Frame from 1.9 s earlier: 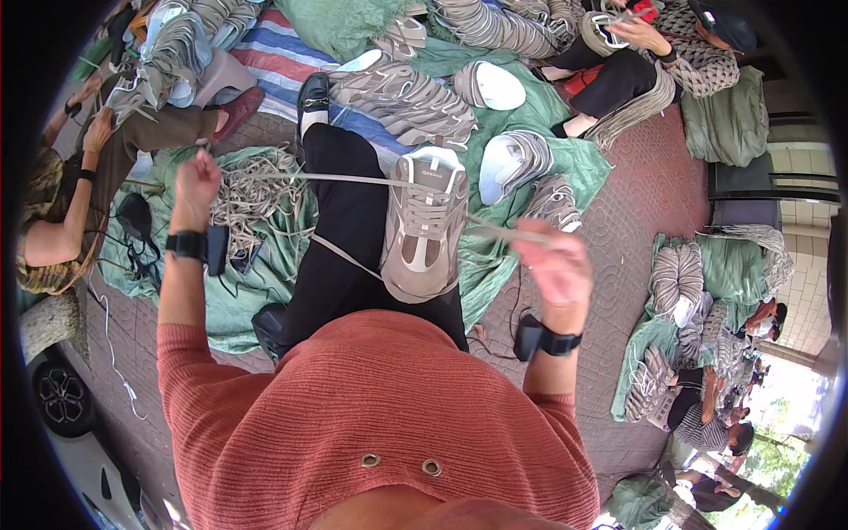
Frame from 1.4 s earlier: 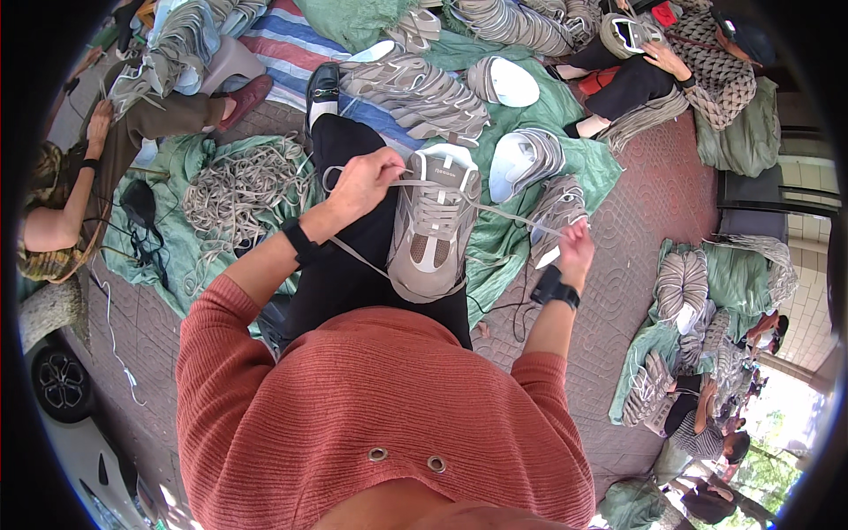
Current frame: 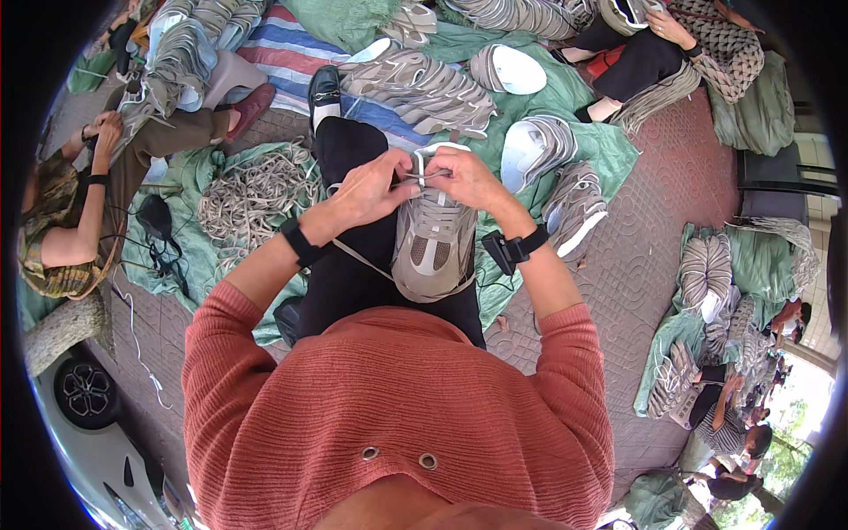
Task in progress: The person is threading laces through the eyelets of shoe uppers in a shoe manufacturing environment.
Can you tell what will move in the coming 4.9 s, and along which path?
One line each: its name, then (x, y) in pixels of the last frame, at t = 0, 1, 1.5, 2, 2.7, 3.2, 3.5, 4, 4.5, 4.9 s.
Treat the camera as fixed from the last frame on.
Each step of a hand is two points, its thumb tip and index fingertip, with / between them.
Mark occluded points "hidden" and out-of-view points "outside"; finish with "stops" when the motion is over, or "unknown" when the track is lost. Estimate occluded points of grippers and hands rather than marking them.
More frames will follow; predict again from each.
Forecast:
left hand: (407, 188)/(403, 178) (437, 185)/(431, 172) (348, 106)/(342, 112) (448, 177)/(448, 173) (451, 190)/(454, 185) (269, 43)/(267, 40) (276, 61)/(279, 60) (290, 42)/(300, 48) (298, 34)/(305, 44) (299, 135)/(305, 136)
right hand: (433, 182)/(430, 174) (476, 189)/(474, 198) (470, 195)/(469, 210) (467, 193)/(464, 207) (469, 196)/(481, 182) (473, 181)/(469, 170) (460, 181)/(460, 169) (433, 188)/(441, 188) (418, 184)/(421, 176) (580, 186)/(573, 180)

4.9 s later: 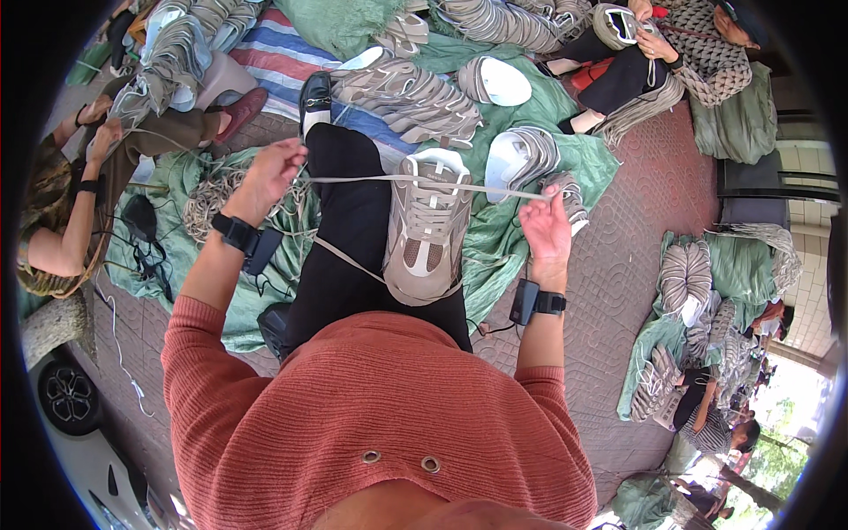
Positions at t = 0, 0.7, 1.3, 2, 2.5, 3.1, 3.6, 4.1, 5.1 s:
left hand: (291, 139)/(296, 140) (393, 182)/(393, 181) (404, 182)/(397, 179) (406, 176)/(412, 169) (447, 178)/(446, 167) (260, 84)/(253, 83) (442, 186)/(445, 183) (397, 132)/(402, 130) (391, 196)/(413, 160)
right hand: (563, 195)/(556, 189) (443, 158)/(441, 156) (421, 183)/(418, 175) (557, 177)/(549, 176) (472, 193)/(465, 203) (464, 196)/(462, 211) (460, 192)/(467, 205) (469, 185)/(467, 203) (454, 195)/(455, 188)

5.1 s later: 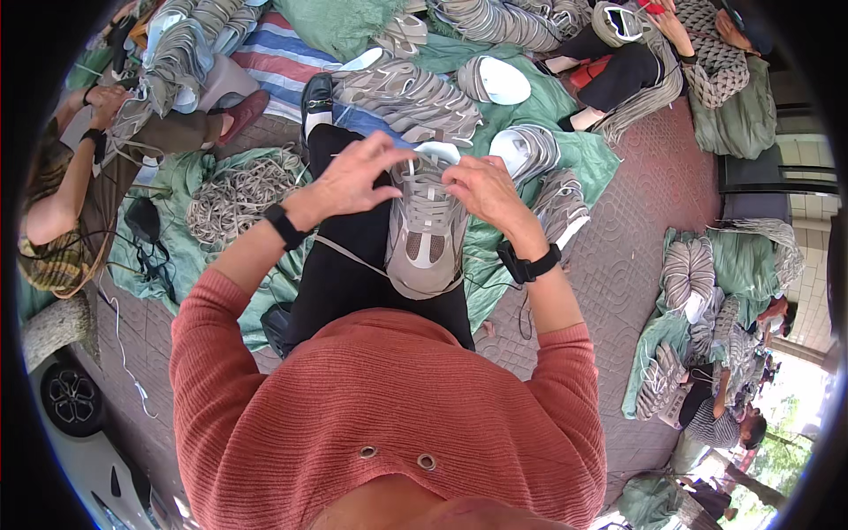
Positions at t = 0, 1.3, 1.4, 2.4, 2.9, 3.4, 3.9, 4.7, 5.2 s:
gray and white shoe upper: (427, 224) (427, 226) (429, 226) (445, 228) (557, 231) (561, 238) (527, 210) (554, 207) (554, 207)
gray shoelace: (428, 199) (433, 199) (436, 200) (432, 205) (547, 207) hidden hidden hidden hidden
stack of gray and white shoe uppers: (523, 151) (523, 151) (523, 151) (523, 151) (523, 151) (523, 151) (523, 151) (513, 149) (502, 149)
left hand: (392, 192)/(413, 156) (383, 198)/(390, 186) (386, 211)/(403, 185) (423, 221)/(399, 195) (404, 172)/(406, 150) (292, 175)/(288, 167) (283, 180)/(279, 175) (294, 186)/(291, 181) (309, 178)/(307, 173)
right hand: (454, 191)/(455, 184) (448, 156)/(447, 143) (447, 155)/(444, 145) (502, 177)/(482, 178) (576, 240)/(573, 233) (555, 235)/(566, 240) (532, 199)/(538, 210) (496, 162)/(525, 169) (518, 168)/(522, 164)

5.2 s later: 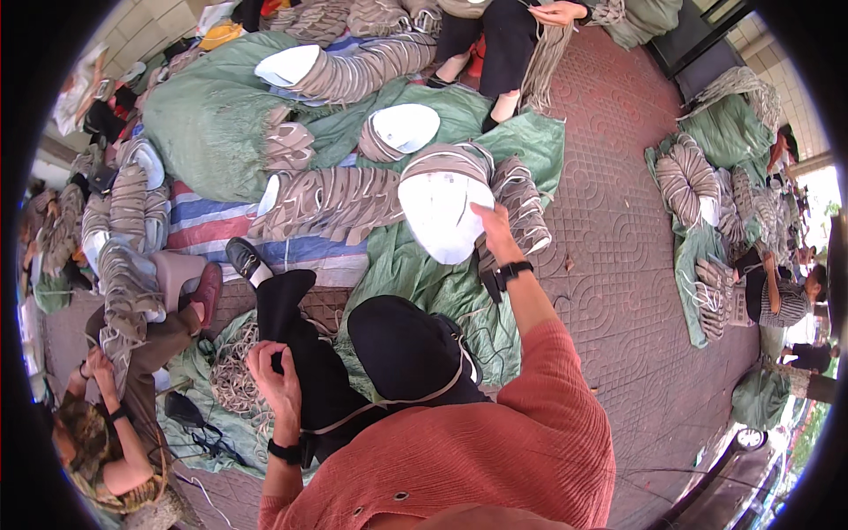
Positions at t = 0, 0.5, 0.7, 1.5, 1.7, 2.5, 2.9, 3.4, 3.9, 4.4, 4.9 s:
stack of gray and white shoe uppers: (444, 204) (424, 292) (411, 288) (406, 336) (401, 342) (404, 321) (411, 308) (408, 311) (386, 318) (390, 360) (390, 360)
gray shoelace: (378, 404) (378, 404) (378, 404) (378, 404) (378, 404) (415, 470) (399, 387) (399, 387) (387, 354) (391, 326) (312, 339)
left hand: (287, 349)/(282, 347) (336, 325)/(369, 319) (356, 344)/(373, 328) (409, 392)/(372, 356) (410, 401)/(397, 362) (390, 471)/(397, 468) (397, 386)/(403, 389) (391, 384)/(394, 385) (391, 347)/(395, 345) (319, 362)/(327, 366) (276, 367)/(280, 370)
right hand: (472, 207)/(474, 198) (427, 242)/(407, 237) (436, 211)/(419, 214) (371, 243)/(368, 230) (368, 262)/(370, 248) (380, 242)/(374, 244) (383, 235)/(381, 232) (381, 249)/(372, 249) (359, 258)/(355, 251) (476, 274)/(483, 286) (511, 218)/(513, 205)

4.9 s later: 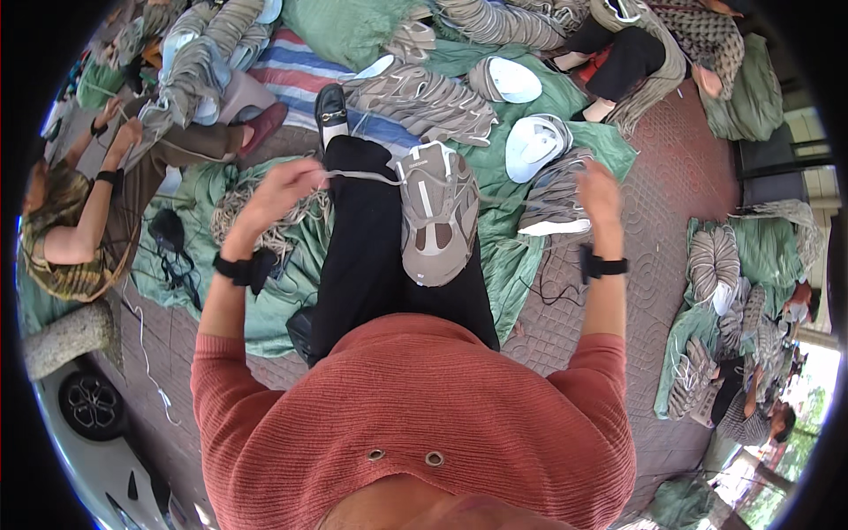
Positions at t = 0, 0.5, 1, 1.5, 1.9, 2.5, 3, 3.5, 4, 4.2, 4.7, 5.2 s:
gray shoelace: (364, 176) (447, 158) (466, 155) (462, 177) (460, 179) (457, 182) (443, 195) (444, 221) stops
left hand: (320, 179)/(320, 186) (404, 188)/(398, 181) (450, 179)/(453, 147) (445, 196)/(453, 150) (424, 195)/(413, 172) (455, 199)/(455, 195) (433, 199)/(431, 209) (431, 211)/(418, 213) (427, 219)/(414, 213) (422, 221)/(418, 208) (423, 223)/(425, 211) (426, 226)/(427, 216)
right hand: (573, 174)/(577, 168) (492, 146)/(490, 149) (473, 153)/(465, 158) (463, 159)/(460, 165) (451, 167)/(455, 154) (478, 188)/(474, 195) (461, 202)/(458, 185) (462, 218)/(461, 212) (451, 223)/(451, 217) stops

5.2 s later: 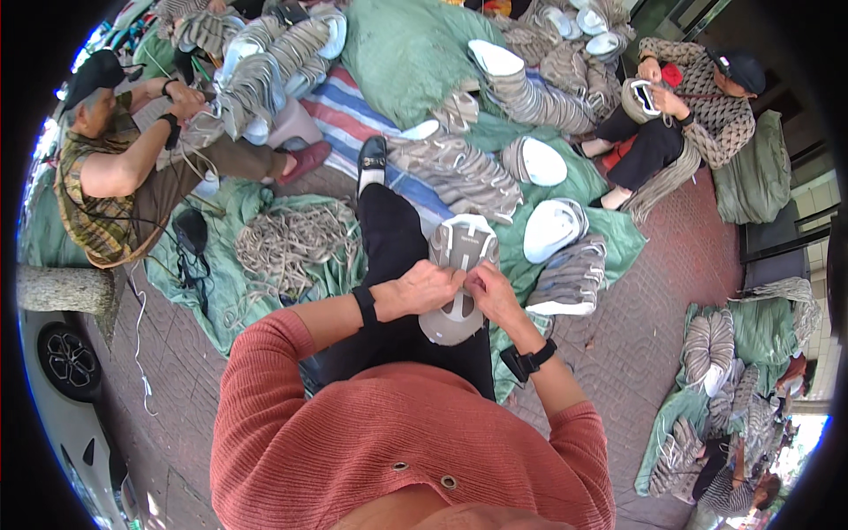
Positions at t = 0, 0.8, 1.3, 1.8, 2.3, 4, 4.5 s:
stack of gray and white shoe uppers: (458, 278) (461, 278) (461, 278) (461, 278) (461, 278) (462, 274) (475, 271)
gray shoelace: (462, 289) (451, 282) (442, 267) (459, 179) (452, 281) (492, 224) (509, 232)
left hand: (448, 289)/(450, 279) (153, 206)/(156, 209) (454, 190)/(458, 199) (377, 160)/(380, 165) (467, 144)/(475, 148) (461, 266)/(457, 267) (494, 267)/(494, 258)
right hand: (471, 285)/(472, 282) (626, 309)/(633, 306) (450, 225)/(459, 217) (550, 189)/(532, 183) (512, 149)/(505, 139) unknown

